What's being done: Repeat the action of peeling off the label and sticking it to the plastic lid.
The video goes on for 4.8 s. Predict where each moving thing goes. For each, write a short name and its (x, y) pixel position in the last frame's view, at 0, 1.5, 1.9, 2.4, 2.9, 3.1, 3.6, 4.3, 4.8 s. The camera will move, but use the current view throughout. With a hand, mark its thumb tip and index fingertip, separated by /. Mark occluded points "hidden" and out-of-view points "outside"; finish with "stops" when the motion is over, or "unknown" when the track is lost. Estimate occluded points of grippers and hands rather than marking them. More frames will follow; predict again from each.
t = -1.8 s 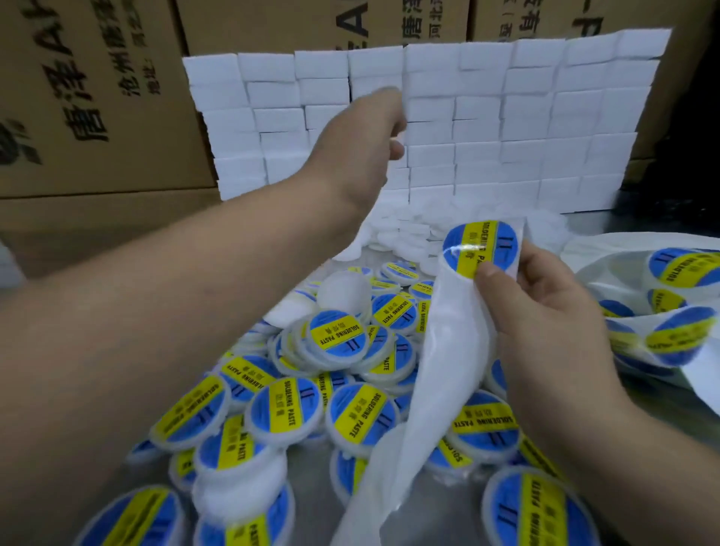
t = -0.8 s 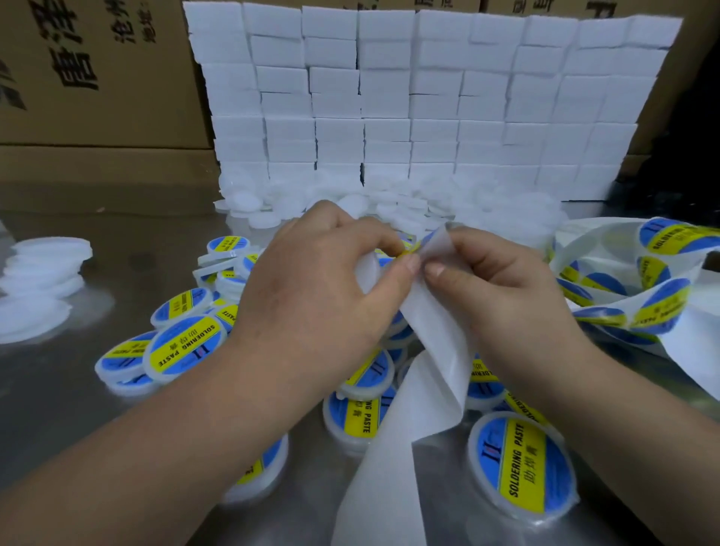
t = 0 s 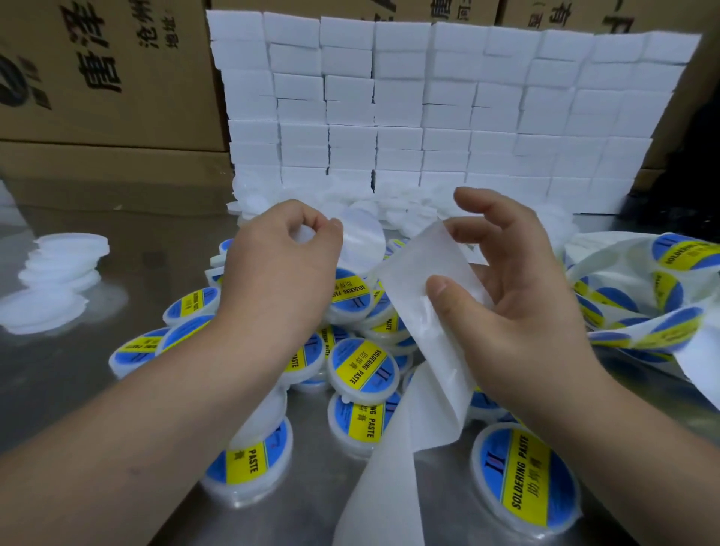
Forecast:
white label backing strip: (433, 349) (458, 383) (447, 384) (442, 390) (441, 393) (441, 393) (441, 392) (442, 400) (422, 379)
round translucent plastic lid: (306, 236) (350, 244) (359, 241) (382, 246) (383, 245) (384, 245) (348, 217) (408, 261) (331, 248)
round blue and yellow label: (356, 240) (449, 222) (411, 243) (387, 247) (385, 246) (386, 246) (350, 217) (410, 263) (333, 248)
left hand: (335, 208)/(333, 240) (366, 193)/(344, 218) (356, 227)/(359, 199) (371, 208)/(391, 198) (386, 229)/(389, 196) (383, 231)/(389, 196) (333, 195)/(338, 158) (417, 243)/(425, 204) (341, 219)/(313, 200)
right hand: (426, 281)/(446, 188) (469, 239)/(454, 249) (444, 261)/(426, 280) (412, 277)/(403, 279) (410, 270)/(403, 277) (414, 268)/(402, 275) (421, 267)/(412, 296) (423, 255)/(418, 291) (423, 274)/(399, 243)

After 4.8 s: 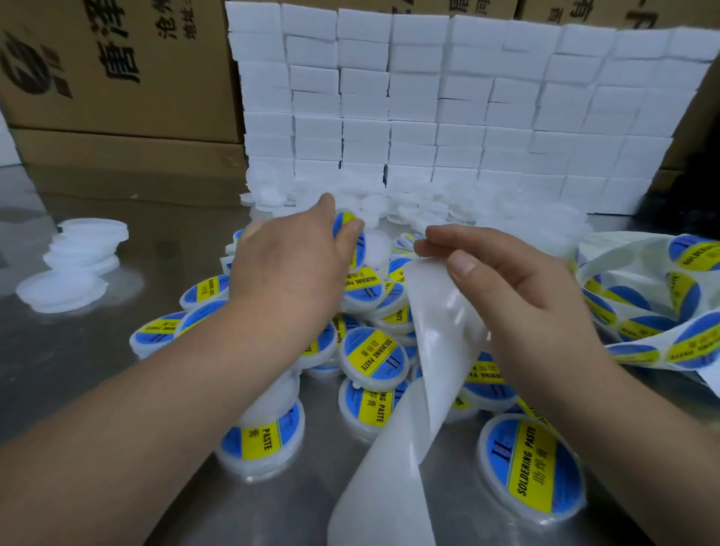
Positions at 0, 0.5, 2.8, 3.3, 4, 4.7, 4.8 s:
white label backing strip: (433, 366) (390, 330) (370, 305) (380, 333) (376, 339) (477, 373) (463, 354)
round blue and yellow label: hidden hidden hidden hidden hidden (446, 211) (480, 192)
left hand: (356, 210)/(328, 191) (433, 185)/(415, 255) (359, 201)/(382, 202) (395, 208)/(351, 173) (391, 195)/(385, 173) (382, 234)/(408, 206) (413, 289)/(440, 290)
right hand: (437, 264)/(415, 233) (442, 291)/(405, 216) (524, 174)/(507, 180) (450, 238)/(448, 205) (451, 259)/(444, 292) (468, 229)/(450, 241) (498, 208)/(489, 213)

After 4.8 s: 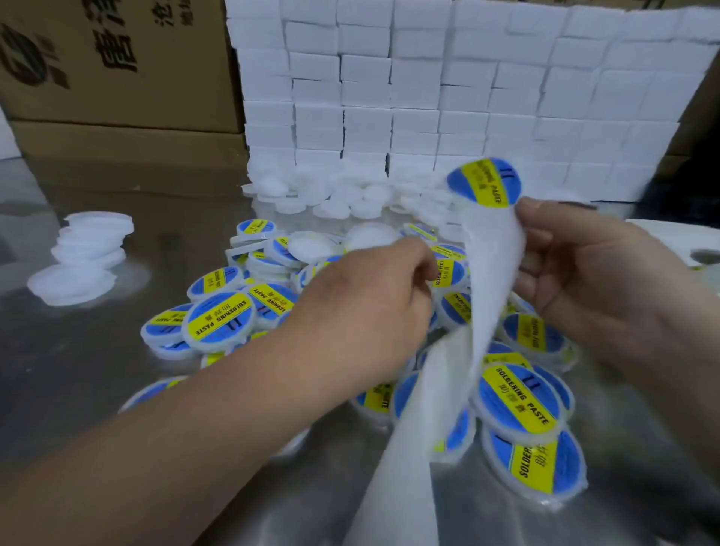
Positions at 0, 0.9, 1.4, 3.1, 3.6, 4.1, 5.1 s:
white label backing strip: (467, 343) (564, 401) (544, 399) hidden hidden hidden (460, 349)
round blue and yellow label: (485, 182) (559, 195) (498, 218) hidden hidden hidden (472, 234)
lid with soldering paste label: (534, 459) (541, 433) hidden hidden hidden hidden hidden
left hand: (418, 280)/(445, 280) (509, 438)/(523, 356) (513, 399)/(528, 373) unknown
right hand: (502, 198)/(494, 204) (610, 204)/(515, 150) (564, 265)/(502, 199) unknown

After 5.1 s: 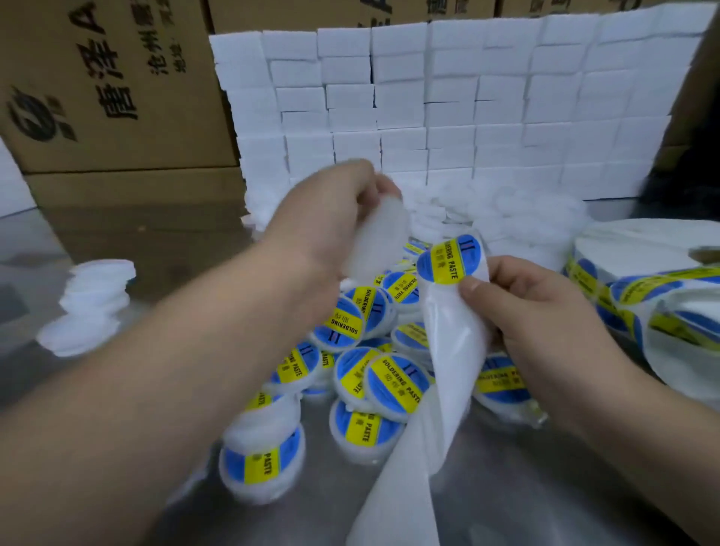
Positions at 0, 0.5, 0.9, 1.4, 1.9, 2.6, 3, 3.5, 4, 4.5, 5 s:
white label backing strip: (448, 377) (436, 391) (453, 401) (474, 398) (470, 409) (506, 398) (478, 429) (474, 434) (473, 434) (470, 418) (458, 434)
round translucent plastic lid: (377, 239) (396, 320) (380, 316) (359, 330) (366, 311) (364, 276) (379, 273) (397, 288) (397, 289) (349, 245) (420, 312)
round blue and yellow label: (450, 260) (425, 290) (423, 284) (394, 248) (435, 288) (490, 232) (411, 291) (403, 292) (401, 292) (351, 245) (420, 312)
left hand: (376, 198)/(392, 194) (452, 308)/(431, 266) (439, 289)/(416, 304) (375, 236)/(334, 302) (445, 304)/(366, 330) (374, 247)/(357, 264) (366, 250)/(401, 222) (413, 269)/(421, 238) (410, 270)/(422, 238) (356, 225)/(367, 186) (433, 298)/(457, 258)
right hand: (451, 277)/(437, 287) (442, 313)/(404, 303) (435, 302)/(413, 295) (487, 302)/(437, 301) (458, 288)/(442, 304) (509, 240)/(503, 268) (433, 298)/(430, 322) (425, 303)/(419, 315) (425, 303)/(417, 313) (453, 262)/(445, 303) (434, 298)/(444, 329)

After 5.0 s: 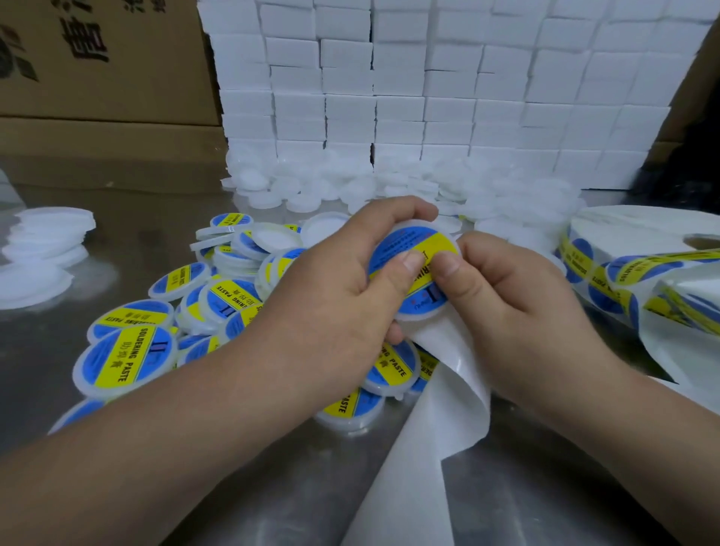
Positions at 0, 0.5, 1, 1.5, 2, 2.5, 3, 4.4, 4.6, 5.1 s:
white label backing strip: (444, 405) (423, 390) (411, 373) (393, 337) (489, 352) (460, 359) (384, 355) hidden hidden hidden
round translucent plastic lid: (413, 270) (397, 269) (319, 222) hidden hidden hidden hidden hidden hidden hidden
round blue and yellow label: (413, 270) (398, 269) hidden hidden hidden hidden hidden hidden hidden hidden
left hand: (429, 251)/(460, 206) (420, 233)/(434, 205) (335, 210)/(306, 158) (378, 214)/(371, 262) (440, 332)/(459, 331) (437, 284)/(435, 283) (383, 217)/(407, 233) unknown
right hand: (429, 255)/(436, 294) (451, 239)/(417, 286) (437, 264)/(413, 248) (431, 287)/(405, 223) (561, 204)/(541, 166) (502, 238)/(484, 197) (466, 304)/(411, 294) unknown

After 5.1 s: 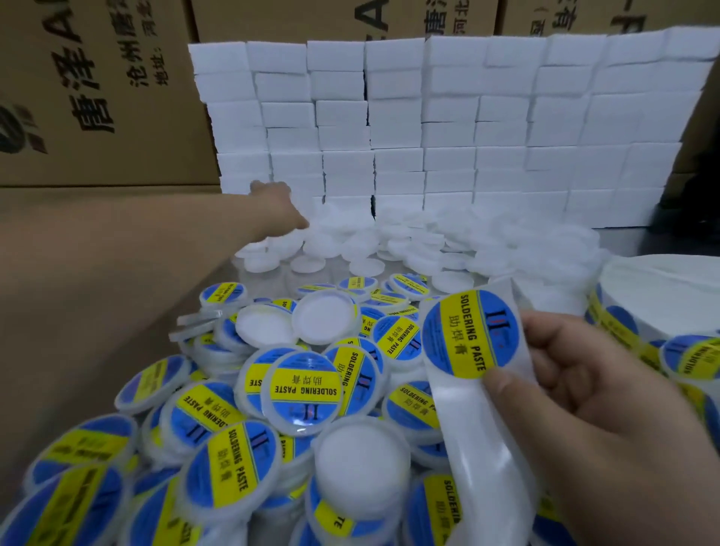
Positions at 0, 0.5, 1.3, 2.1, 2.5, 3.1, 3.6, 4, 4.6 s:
white label backing strip: hidden (495, 534) outside outside outside outside outside outside outside
round translucent plastic lid: hidden (319, 223) (366, 433) (270, 369) (273, 392) (314, 414) (288, 353) (316, 367) (342, 362)
round blue and yellow label: hidden (458, 353) (426, 389) (358, 334) (367, 352) (421, 399) (469, 334) (427, 379) (370, 411)

